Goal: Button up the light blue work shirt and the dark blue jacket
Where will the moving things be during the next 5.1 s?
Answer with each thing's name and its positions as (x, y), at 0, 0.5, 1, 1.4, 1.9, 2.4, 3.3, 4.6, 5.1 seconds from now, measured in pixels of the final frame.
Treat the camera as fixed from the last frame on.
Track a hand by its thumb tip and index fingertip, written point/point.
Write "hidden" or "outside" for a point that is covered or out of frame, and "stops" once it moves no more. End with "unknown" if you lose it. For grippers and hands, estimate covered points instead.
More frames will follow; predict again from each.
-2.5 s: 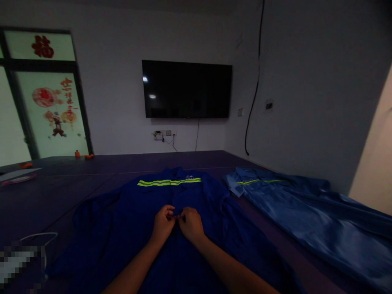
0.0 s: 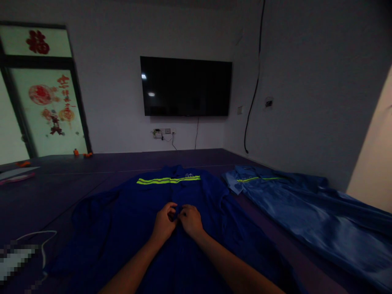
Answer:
left hand: (178, 219)/(179, 207) (177, 219)/(177, 208) (177, 218)/(175, 205) (176, 218)/(173, 200) (176, 217)/(173, 200) (176, 217)/(174, 202) stops
right hand: (182, 215)/(178, 218) (184, 209)/(178, 211) (184, 219)/(173, 204) (182, 218)/(174, 212) (182, 217)/(176, 213) stops

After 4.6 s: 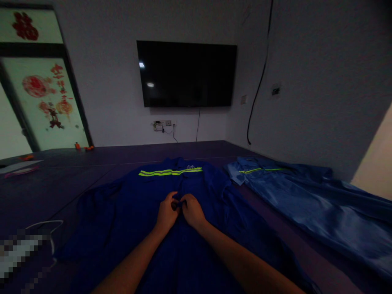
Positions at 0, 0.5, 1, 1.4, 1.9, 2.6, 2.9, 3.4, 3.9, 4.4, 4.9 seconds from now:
dark blue jacket with reflective stripes: (177, 218) (177, 218) (177, 219) (177, 218) (178, 224) (179, 231) stops
left hand: (179, 209)/(179, 193) (178, 209)/(179, 194) (178, 207)/(178, 194) (179, 207)/(178, 195) (185, 221)/(177, 210) (181, 243)/(181, 222) (183, 239)/(180, 221) (188, 235)/(176, 249) (184, 233)/(178, 250) stops
right hand: (186, 205)/(179, 202) (186, 205)/(180, 203) (186, 205)/(180, 203) (187, 202)/(181, 200) (185, 208)/(189, 220) (187, 246)/(188, 242) (187, 244)/(187, 243) (187, 239)/(190, 245) stops

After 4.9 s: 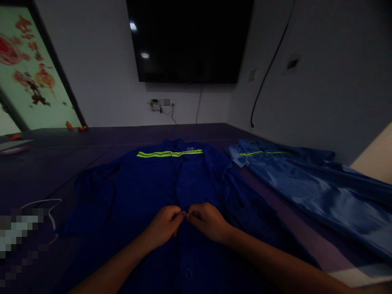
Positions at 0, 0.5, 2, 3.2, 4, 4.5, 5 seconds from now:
left hand: (186, 212)/(181, 227) (189, 228)/(182, 228) (184, 222)/(181, 227) (183, 222)/(182, 226) (187, 222)/(182, 231) (194, 228)/(182, 237) (201, 255)/(182, 264)
right hand: (188, 217)/(190, 223) (193, 222)/(189, 225) (192, 220)/(187, 218) (195, 223)/(189, 222) (196, 220)/(190, 218) (195, 213)/(190, 210) (195, 205)/(196, 203)

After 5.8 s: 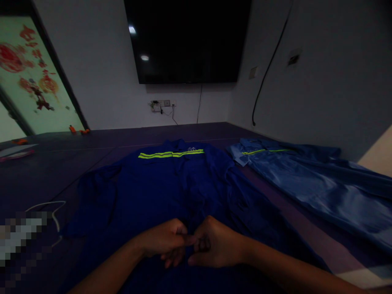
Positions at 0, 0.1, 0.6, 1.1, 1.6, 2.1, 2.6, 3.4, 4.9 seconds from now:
left hand: (200, 237)/(183, 260) (200, 237)/(182, 261) (200, 244)/(181, 261) (196, 253)/(180, 260) (202, 272)/(185, 256) (196, 266)/(181, 256) (198, 271)/(180, 260) (196, 270)/(184, 262) (191, 270)/(183, 257)
right hand: (191, 267)/(199, 262) (191, 269)/(198, 263) (192, 268)/(198, 261) (194, 264)/(200, 262) (198, 254)/(200, 262) (196, 241)/(189, 233) (197, 257)/(190, 245) (194, 258)/(191, 250) (196, 260)/(192, 257)

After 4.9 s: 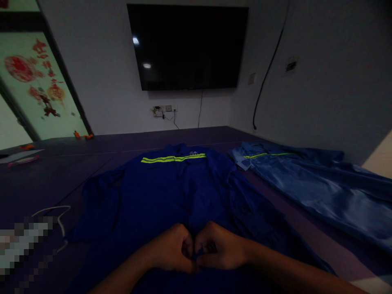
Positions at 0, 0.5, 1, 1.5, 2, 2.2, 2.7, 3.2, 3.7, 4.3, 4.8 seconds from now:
dark blue jacket with reflective stripes: (184, 214) (184, 214) (184, 214) (184, 214) (184, 214) (184, 214) (183, 211) (180, 201) (178, 191) stops
left hand: (196, 277)/(187, 264) (200, 278)/(184, 271) (199, 281)/(183, 277) (189, 272)/(185, 277) outside/(184, 286) outside/(185, 293) (187, 206)/(178, 226) (176, 175)/(177, 176) (176, 164)/(176, 167) (174, 169)/(181, 163) (175, 168)/(180, 158)
right hand: (200, 267)/(196, 264) (201, 270)/(198, 265) (198, 268)/(200, 266) (199, 268)/(201, 264) (201, 263)/(209, 259) (204, 260)/(215, 255) (200, 203)/(193, 198) (183, 175)/(181, 174) (179, 164)/(181, 167) stops

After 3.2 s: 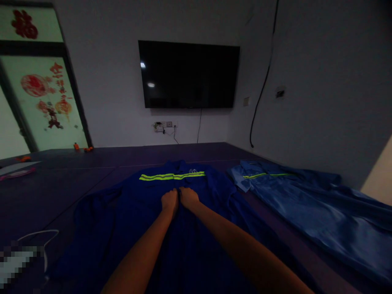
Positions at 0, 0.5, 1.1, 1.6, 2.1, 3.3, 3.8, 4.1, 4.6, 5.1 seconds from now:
dark blue jacket with reflective stripes: (178, 224) (176, 212) (177, 212) (177, 214) (176, 215) (176, 211) stops
left hand: (175, 194)/(176, 195) (175, 182)/(174, 184) (173, 187)/(180, 180) (174, 186)/(179, 175) (179, 184)/(182, 173) (173, 181)/(176, 176) (173, 179)/(175, 174) (174, 180)/(176, 175) (174, 180)/(176, 174) (176, 177)/(176, 174)
right hand: (182, 195)/(180, 193) (178, 182)/(180, 184) (180, 182)/(180, 183) (178, 182)/(179, 183) (183, 179)/(182, 184) (177, 179)/(176, 180) stops

